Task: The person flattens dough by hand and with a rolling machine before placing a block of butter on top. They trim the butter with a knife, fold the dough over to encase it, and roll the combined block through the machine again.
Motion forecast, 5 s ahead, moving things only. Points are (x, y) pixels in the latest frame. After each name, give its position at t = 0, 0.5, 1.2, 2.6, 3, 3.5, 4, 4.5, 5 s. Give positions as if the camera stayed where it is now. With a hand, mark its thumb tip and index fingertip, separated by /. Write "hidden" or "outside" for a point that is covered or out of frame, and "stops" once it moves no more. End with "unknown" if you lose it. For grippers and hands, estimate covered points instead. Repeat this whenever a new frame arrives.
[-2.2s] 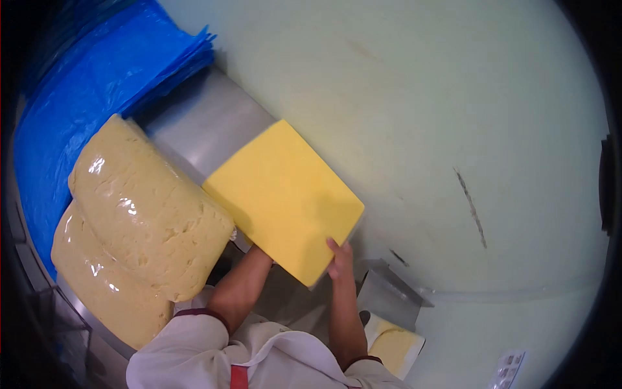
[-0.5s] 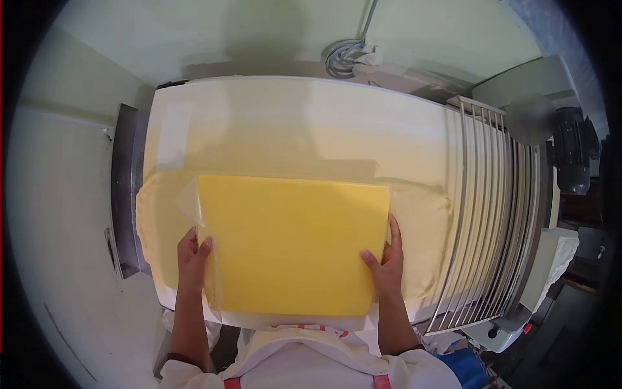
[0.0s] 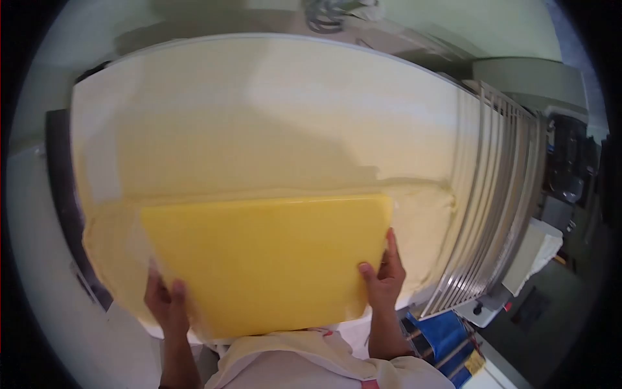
yellow butter slab: (272, 265) (272, 261) (272, 254) (267, 252) stops
clear plastic wrap: (259, 265) (261, 267) (264, 283) (234, 236) (246, 289) (225, 297) (218, 309) (203, 310) (243, 276)
green-handled knife: hidden hidden hidden hidden (404, 320) (434, 346) (245, 283) (168, 298) (368, 290)
left hand: (178, 282)/(165, 257) (176, 277)/(156, 250) (180, 288)/(159, 260) (182, 291)/(156, 277) (170, 326)/(168, 329) (174, 329)/(174, 327) (144, 296)/(153, 299) (131, 295)/(135, 302) (113, 295)/(113, 288)
right hand: (361, 262)/(389, 231) (362, 260)/(389, 231) (357, 278)/(388, 253) (409, 250)/(415, 244) (405, 316)/(408, 316) (413, 355)/(426, 339) (251, 308)/(246, 292) (186, 311)/(165, 303) (394, 306)/(383, 296)

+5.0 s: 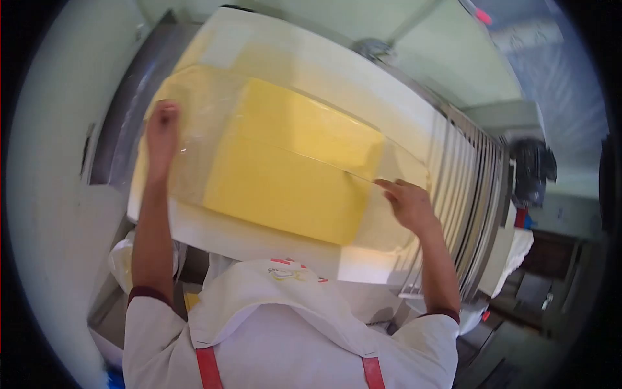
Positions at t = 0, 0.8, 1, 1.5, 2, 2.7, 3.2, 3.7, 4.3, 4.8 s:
clear plastic wrap: (277, 158) (315, 162) (315, 162) (315, 162) (315, 162) (291, 177) (265, 229) (272, 177) (310, 94) (293, 104)
green-handled knife: (369, 181) (394, 172) (394, 166) (383, 225) (398, 254) (399, 126) stops
left hand: (173, 108)/(175, 107) (381, 170)/(386, 142) (379, 167)/(386, 142) (378, 168)/(386, 144) (234, 134)/(215, 110) (220, 160)/(219, 163) (180, 266)/(177, 266) (209, 116)/(216, 99) (250, 24)/(254, 19) (236, 93)/(236, 91)
right hand: (389, 195)/(381, 183) (393, 180)/(397, 163) (394, 174)/(397, 158) (383, 236)/(386, 218) (402, 268)/(401, 251) (350, 204)/(372, 163) (325, 284)/(322, 284) (352, 232)/(371, 212) (381, 89)/(378, 95) (369, 90)/(371, 81)

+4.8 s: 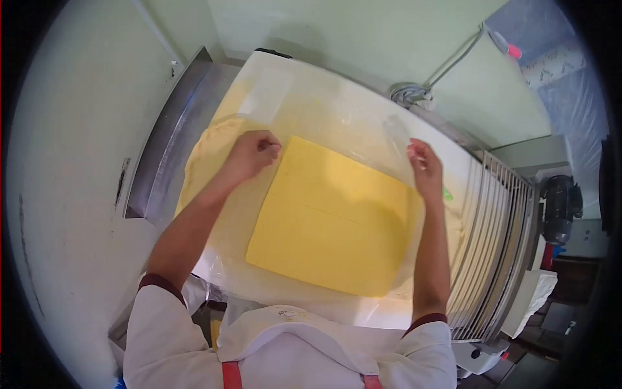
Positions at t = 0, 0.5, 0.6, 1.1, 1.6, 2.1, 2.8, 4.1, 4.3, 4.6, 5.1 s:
yellow butter slab: (330, 216) (330, 216) (330, 216) (330, 216) (413, 212) (339, 215) (341, 213) (340, 220) stops
clear plastic wrap: (335, 165) (323, 192) (322, 195) (300, 208) (350, 230) (378, 202) (380, 215) (373, 255) (373, 255) (373, 255) (377, 258)
left hand: (279, 154)/(278, 151) (282, 136)/(289, 134) (280, 152)/(285, 150) (239, 187)/(233, 203) (414, 257)/(382, 276) (443, 269)/(429, 275) (427, 275)/(418, 271) unknown
right hand: (410, 152)/(412, 141) (330, 185)/(334, 167) (329, 191)/(334, 172) (304, 226)/(317, 199) (372, 234)/(380, 215) (375, 274)/(374, 261) (376, 302)/(373, 291) (376, 248)/(363, 234) (383, 246)/(371, 232) (485, 285)/(484, 269) (406, 296)/(405, 302)

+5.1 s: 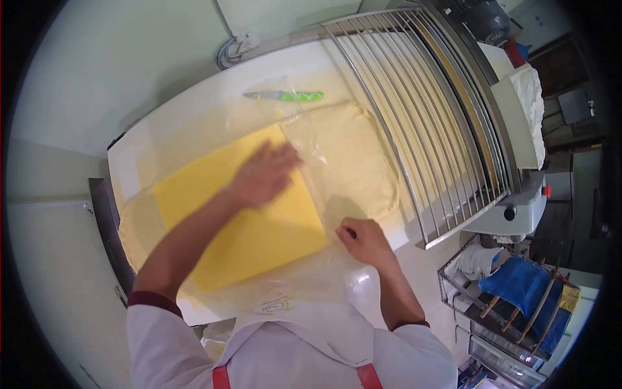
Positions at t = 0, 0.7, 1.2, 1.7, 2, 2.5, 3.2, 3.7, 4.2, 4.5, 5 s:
clear plastic wrap: (272, 219) (232, 196) (118, 308) (183, 370) (210, 369) (223, 380) (226, 378) (213, 370) (205, 360) (225, 380) hidden
left hand: (288, 181)/(298, 162) (244, 92)/(248, 103) (72, 341)/(72, 335) outside/(171, 387) outside outside outside (220, 385)/(216, 379) (213, 367)/(208, 367) (226, 382)/(226, 382) (235, 325)/(234, 324)
right hand: (338, 230)/(346, 235) (268, 262)/(277, 261) outside outside/(134, 388) (152, 237)/(153, 234) (157, 236)/(161, 236) (156, 243)/(156, 241) (127, 304)/(129, 305) (207, 365)/(199, 364) (211, 379)/(200, 376) (247, 335)/(241, 328)

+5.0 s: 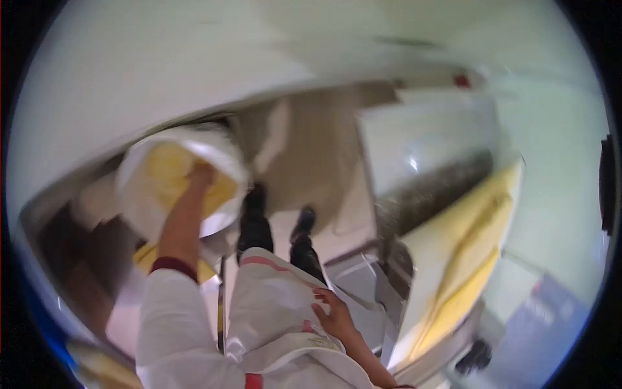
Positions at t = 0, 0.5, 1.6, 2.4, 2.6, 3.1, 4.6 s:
flattened dough sheet: (466, 263) (466, 263) (437, 339) (472, 324) (469, 320) (472, 315) (457, 314)
left hand: (211, 175)/(207, 167) (268, 203)/(240, 163) (457, 339)/(457, 329) (493, 299)/(492, 287) (486, 306)/(486, 292) (494, 291)/(495, 284) (481, 292)/(478, 289)
right hand: (313, 306)/(317, 291) (421, 360)/(422, 356) (431, 359)/(427, 354) (485, 309)/(489, 305) (487, 294)/(488, 292) (490, 286)/(484, 282) (473, 301)/(469, 301)

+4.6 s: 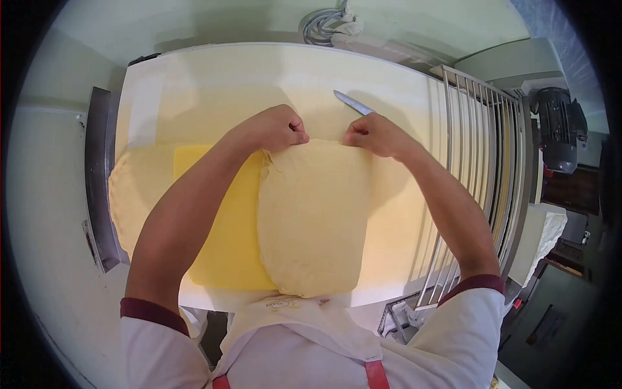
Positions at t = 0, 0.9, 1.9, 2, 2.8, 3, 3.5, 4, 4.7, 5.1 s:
flattened dough sheet: (311, 216) (324, 240) (299, 259) (299, 257) (301, 245) (303, 251) (305, 252) (307, 246) (308, 246) (308, 239)
left hand: (305, 139)/(297, 143) (366, 151)/(378, 139) (268, 300)/(268, 299) (266, 301)/(267, 300) (263, 294)/(267, 291) (263, 299)/(265, 296) (283, 300)/(281, 290) (301, 301)/(300, 291) (322, 294)/(321, 290) (330, 291)/(328, 285)
right hand: (347, 142)/(351, 145) (354, 276)/(361, 261) (269, 299)/(258, 279) (266, 299)/(254, 280) (272, 297)/(268, 295) (285, 300)/(280, 298) (302, 299)/(297, 295) (314, 292)/(309, 292) (329, 297)/(326, 298) (336, 293)/(333, 292)

